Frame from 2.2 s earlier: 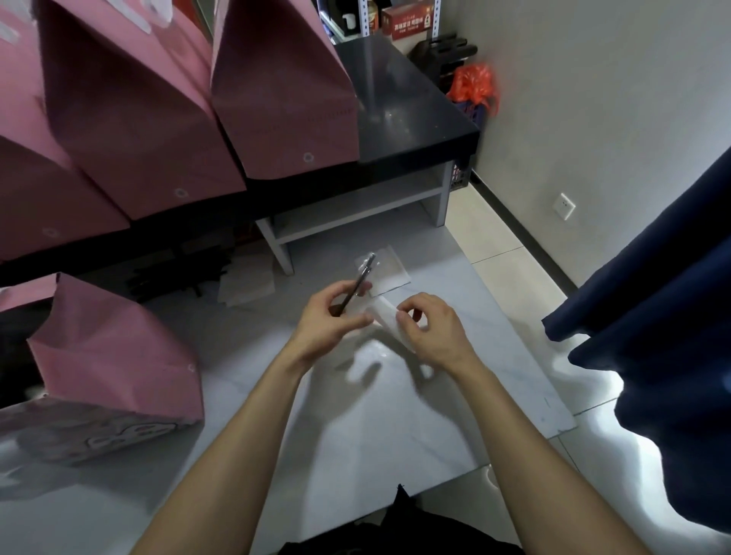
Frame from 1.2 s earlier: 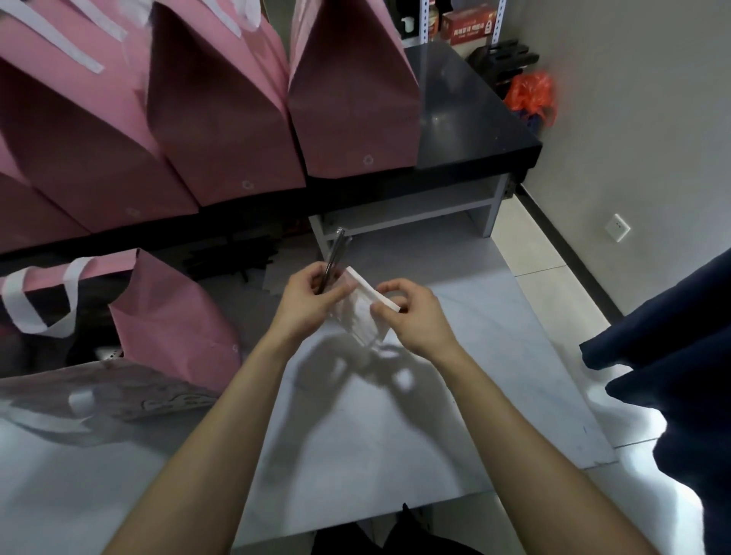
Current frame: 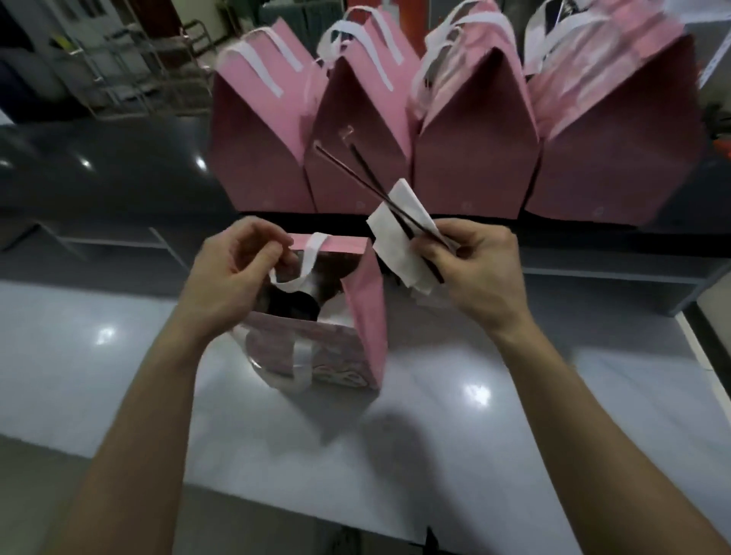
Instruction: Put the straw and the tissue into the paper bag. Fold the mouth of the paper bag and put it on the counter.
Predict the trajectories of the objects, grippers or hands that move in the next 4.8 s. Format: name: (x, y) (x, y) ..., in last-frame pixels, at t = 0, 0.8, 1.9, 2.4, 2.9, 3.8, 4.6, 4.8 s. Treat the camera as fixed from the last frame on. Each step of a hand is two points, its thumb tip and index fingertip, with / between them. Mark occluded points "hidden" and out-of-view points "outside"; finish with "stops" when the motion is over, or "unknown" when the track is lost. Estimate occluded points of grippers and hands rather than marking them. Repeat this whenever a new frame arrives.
wrapped black straws: (383, 200) (291, 323) hidden hidden hidden hidden hidden hidden
white tissue: (405, 238) (297, 313) hidden hidden hidden hidden hidden hidden
pink paper bag with cat print: (314, 318) (296, 317) (319, 320) (310, 316) (304, 314) (314, 307) (325, 314) (320, 315)
left hand: (276, 247)/(290, 243) (232, 325)/(254, 225) (296, 248)/(313, 222) (298, 244)/(300, 240) (217, 318)/(225, 264) (247, 287)/(264, 269) (265, 288)/(288, 263) (257, 252)/(277, 246)
right hand: (420, 240)/(412, 228) (317, 324)/(312, 323) (325, 377)/(368, 311) (354, 322)/(359, 299) (345, 314)/(361, 284) (346, 311)/(360, 282) (370, 305)/(374, 267) (372, 306)/(371, 266)

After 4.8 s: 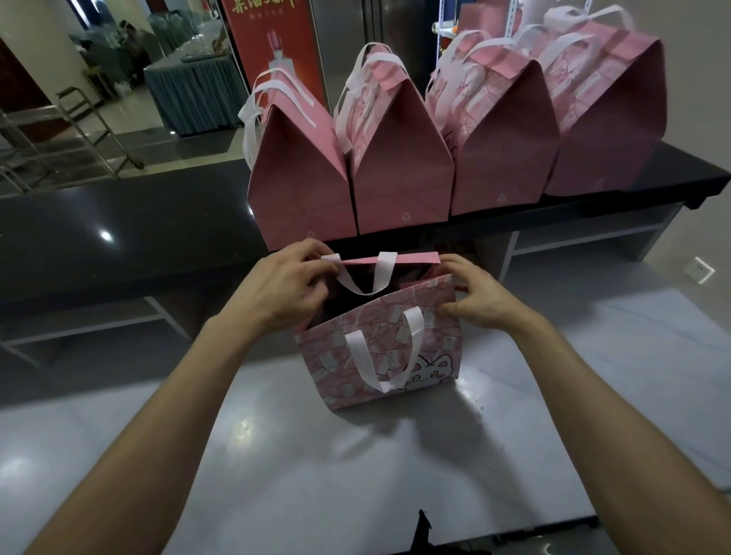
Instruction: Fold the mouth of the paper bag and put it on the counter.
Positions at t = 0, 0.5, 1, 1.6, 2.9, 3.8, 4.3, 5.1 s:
pink paper bag with cat print: (380, 335) (372, 332) (372, 335) (370, 330) (368, 335) (362, 339) (357, 343) (342, 352)
left hand: (324, 282)/(338, 272) (331, 253)/(325, 251) (312, 312)/(287, 257) (310, 303)/(299, 292) (399, 289)/(403, 277) (319, 271)/(333, 247) (294, 305)/(303, 300) (276, 358)/(279, 321)
right hand: (437, 309)/(428, 271) (425, 310)/(433, 272) (427, 303)/(422, 274) (415, 298)/(427, 285) (438, 318)/(452, 291) (414, 300)/(424, 264) (402, 297)/(409, 293) (390, 377)/(386, 335)

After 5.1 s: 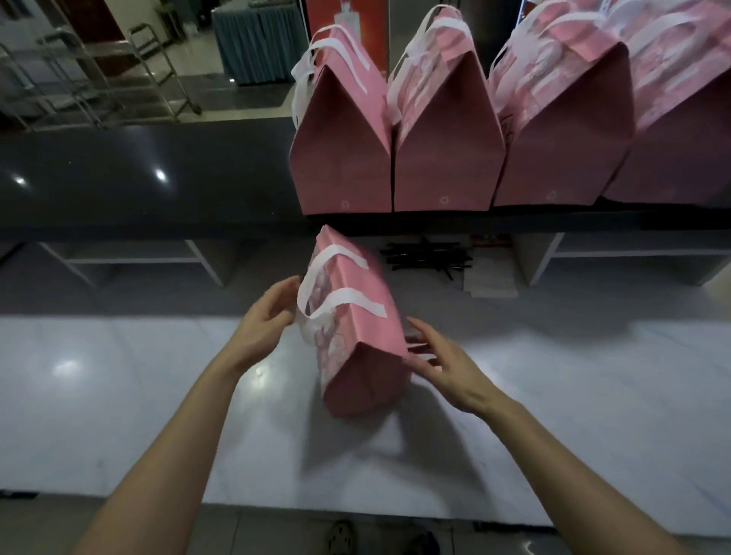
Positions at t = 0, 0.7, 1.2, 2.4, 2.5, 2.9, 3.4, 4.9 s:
pink paper bag with cat print: (358, 324) (354, 318) (359, 327) (360, 331) (368, 329) (365, 341) (310, 348) (251, 138)
left hand: (295, 318)/(303, 283) (308, 387)/(300, 341) (301, 405)/(286, 383) (291, 394)/(302, 370) (289, 420)/(306, 409) (325, 422)/(324, 356) (287, 418)/(268, 345) (239, 201)/(217, 140)
right hand: (399, 356)/(403, 316) (367, 407)/(375, 402) (414, 378)/(428, 350) (418, 354)/(458, 336) (424, 355)/(455, 345) (335, 425)/(407, 352) (332, 434)/(347, 362) (310, 291)/(333, 267)

